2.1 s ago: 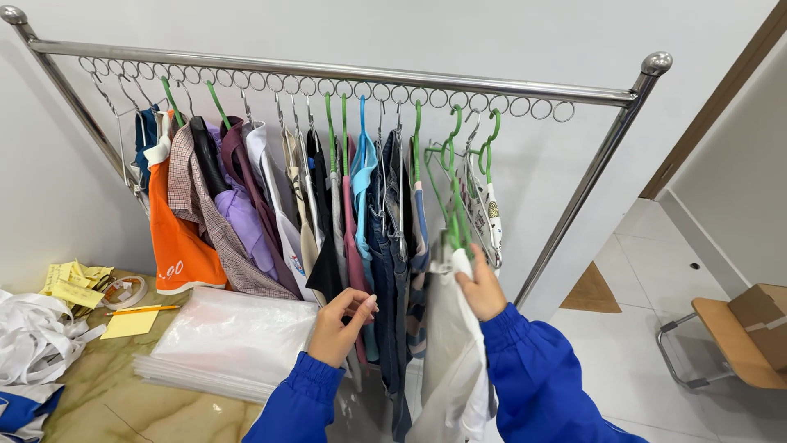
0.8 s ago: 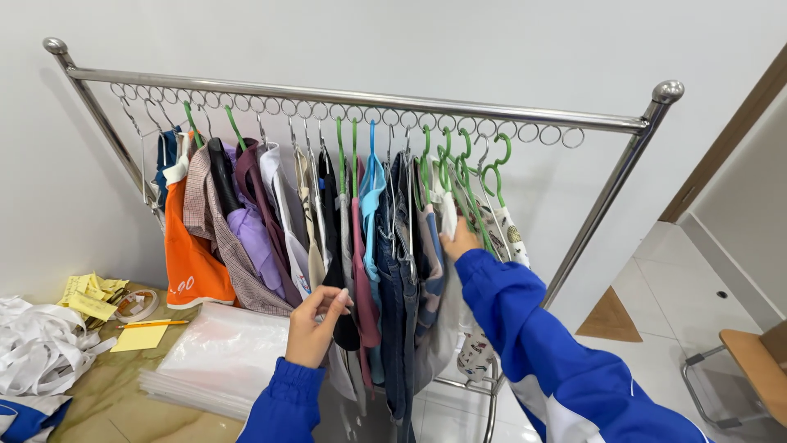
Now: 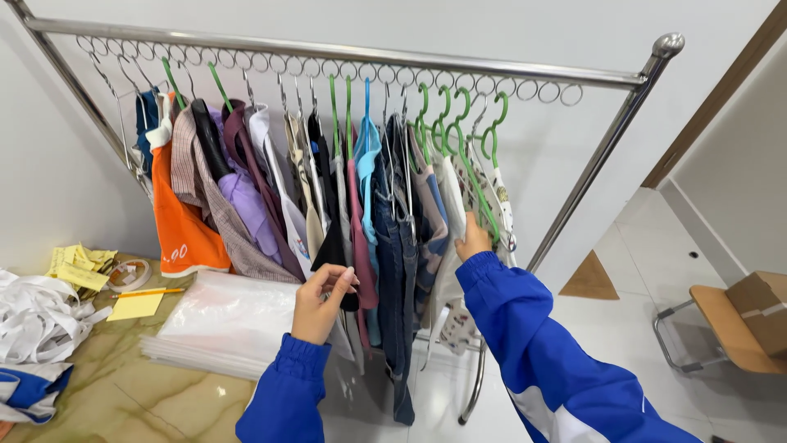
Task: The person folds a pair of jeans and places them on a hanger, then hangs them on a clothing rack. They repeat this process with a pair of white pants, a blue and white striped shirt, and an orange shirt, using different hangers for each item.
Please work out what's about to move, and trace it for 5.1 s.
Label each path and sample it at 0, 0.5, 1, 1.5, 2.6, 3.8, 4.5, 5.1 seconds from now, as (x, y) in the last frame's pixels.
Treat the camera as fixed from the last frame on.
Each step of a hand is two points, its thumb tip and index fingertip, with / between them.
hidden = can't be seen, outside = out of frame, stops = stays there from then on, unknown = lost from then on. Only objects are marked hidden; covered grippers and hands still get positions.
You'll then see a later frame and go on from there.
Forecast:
white garment on green hanger: (450, 234) (465, 255) (440, 265) stops
blue and white striped shirt: (31, 391) (31, 391) (31, 391) (31, 391) outside (151, 375) (312, 413) outside
left hand: (350, 271)/(355, 279) (354, 288)/(357, 296) (324, 292)/(327, 299) (98, 378)/(108, 379) (60, 375)/(80, 401) (227, 428)/(191, 393) (263, 395)/(268, 388) (298, 426)/(253, 396)
right hand: (459, 238)/(462, 219) (495, 290)/(500, 279) (454, 282)/(456, 274) (240, 305)/(237, 301) (179, 344)/(178, 345) (253, 353)/(270, 321) (400, 411)/(377, 403) outside/(388, 419)

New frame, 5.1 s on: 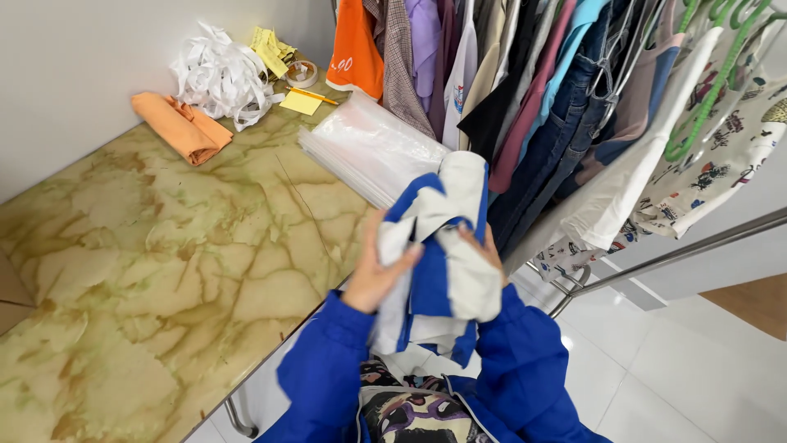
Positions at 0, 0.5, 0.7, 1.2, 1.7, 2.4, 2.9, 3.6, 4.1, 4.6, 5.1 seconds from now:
blue and white striped shirt: (437, 252) (424, 260) (419, 268) (448, 264) (433, 280) (463, 261) (480, 263) (472, 273) (460, 274) (444, 264) (439, 268)
left hand: (416, 250)/(386, 210) (378, 253)/(377, 237) (321, 251)/(321, 241) (442, 266)/(432, 266) (436, 234)/(425, 236) (467, 235)/(455, 236) (466, 237)/(457, 227) (455, 238)/(422, 210) (470, 247)/(475, 249) (474, 237)/(478, 251) (467, 252)/(465, 271)
right hand: (455, 364)/(487, 290) (450, 237)/(463, 222) (519, 322)/(520, 290) (469, 222)/(477, 207) (464, 219)/(449, 217) (478, 218)/(462, 205) (496, 230)/(482, 217) (507, 221)/(472, 224) (493, 240)/(489, 237) (480, 233)/(459, 217) (468, 228)/(459, 239)

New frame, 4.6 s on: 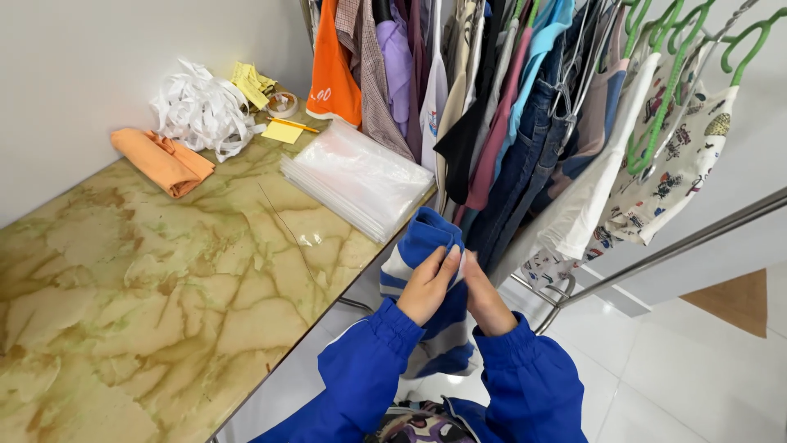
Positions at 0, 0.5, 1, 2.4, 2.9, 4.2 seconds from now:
blue and white striped shirt: (428, 277) (425, 281) (422, 303) (472, 278) (506, 257) (519, 250)
silver wire hanger: (679, 117) (679, 117) (679, 117) (679, 117) (679, 117) outside
left hand: (457, 249)/(462, 264) (451, 265)/(451, 284) (337, 246)/(352, 258) (408, 212)/(402, 212) (457, 183)/(451, 193) (490, 184)/(482, 189)
right hand: (462, 245)/(441, 231) (451, 241)/(443, 253) (505, 245)/(493, 251) (579, 240)/(586, 231) (639, 172)/(658, 152) (679, 145)/(676, 156)

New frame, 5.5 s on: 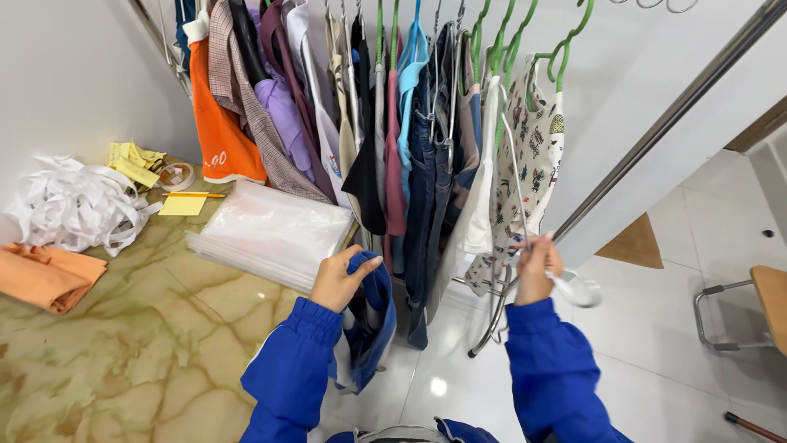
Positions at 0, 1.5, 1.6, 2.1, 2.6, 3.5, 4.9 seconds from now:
blue and white striped shirt: (366, 322) (382, 350) (384, 350) (378, 338) (397, 326) (410, 335) (519, 344)
silver wire hanger: (526, 228) (458, 258) (454, 264) (424, 287) (436, 268) (422, 290) (519, 272)
left hand: (379, 257)/(368, 267) (398, 281)/(390, 301) (401, 283)/(393, 302) (348, 261)/(352, 266) (317, 280)/(317, 283) (386, 285)/(377, 289) (440, 267)/(438, 259)
right hand: (550, 234)/(520, 246) (467, 248)/(467, 284) (460, 251)/(462, 288) (436, 266)/(444, 293) (469, 243)/(483, 268) (405, 278)/(430, 290) (612, 302)/(596, 306)

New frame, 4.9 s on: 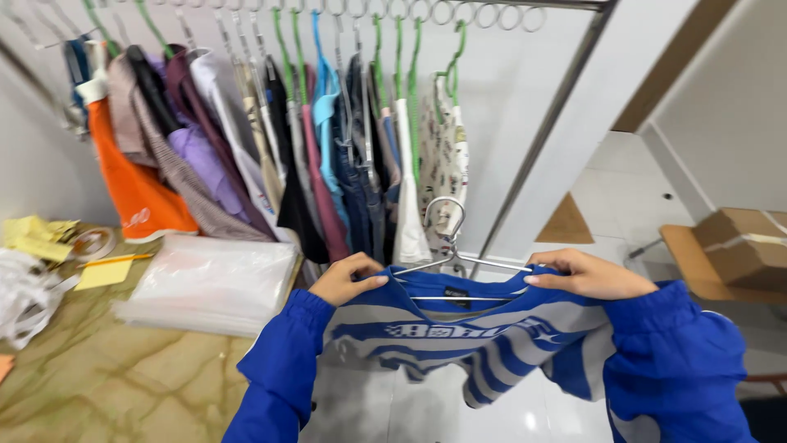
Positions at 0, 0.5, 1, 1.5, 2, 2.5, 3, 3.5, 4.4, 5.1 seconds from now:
white garment on green hanger: (408, 203) (394, 186) (406, 180) (402, 182) (394, 185) (400, 176) (374, 265) stops
blue and white striped shirt: (467, 335) (527, 339) (492, 337) (443, 291) (461, 300) (466, 282) (440, 180) (440, 185) (400, 288) (400, 288)
silver wire hanger: (455, 268) (491, 267) (467, 230) (447, 190) (455, 200) (447, 169) (449, 70) (447, 89) hidden hidden
green plastic hanger: (413, 123) (413, 123) (413, 123) (413, 123) (413, 123) (419, 122) (427, 105) (434, 109) (316, 104) outside
left hand: (386, 279)/(383, 273) (414, 235)/(404, 210) (442, 214)/(426, 192) (428, 211)/(413, 186) (427, 199)/(403, 185) (430, 178)/(413, 171) (446, 160)/(437, 174) (450, 154)/(429, 156) (308, 225)/(306, 224) outside
right hand: (533, 278)/(522, 284) (556, 280)/(551, 290) (514, 274)/(503, 248) (460, 222)/(455, 198) (480, 230)/(469, 212) (472, 208)/(463, 187) (449, 139)/(444, 116) (444, 149)/(449, 128) (334, 194)/(322, 199) (96, 297)/(98, 305)

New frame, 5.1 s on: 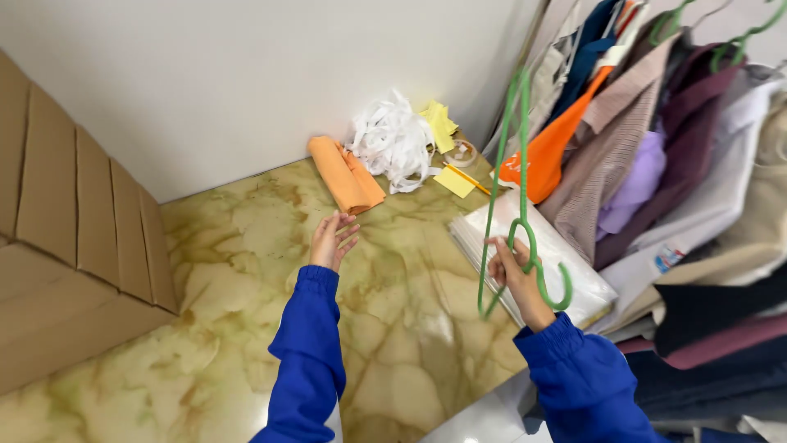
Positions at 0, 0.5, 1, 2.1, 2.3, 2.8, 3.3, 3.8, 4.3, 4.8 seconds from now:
green plastic hanger: (514, 203) (454, 220) (436, 237) (397, 335) (385, 327) (401, 310) (407, 318) (519, 338) outside outside
light orange shirt: (344, 175) (346, 180) (357, 236) (344, 339) (317, 350) (320, 348) (355, 341) (457, 397) outside outside
left hand: (337, 211)/(344, 217) (353, 198)/(331, 212) (352, 261)/(344, 265) (288, 358)/(275, 354) (341, 347)/(328, 334) (246, 392)/(205, 388) (251, 346)/(246, 347) (499, 399)/(504, 383) (592, 381)/(590, 359) (604, 432)/(614, 420)
right hand: (499, 238)/(487, 240) (493, 248)/(478, 266) (474, 254)/(461, 271) (405, 316)/(401, 331) (398, 323)/(394, 339) (415, 316)/(417, 320) (419, 302)/(414, 325) (509, 338)/(500, 316) (680, 437)/outside (600, 442)/(639, 441)

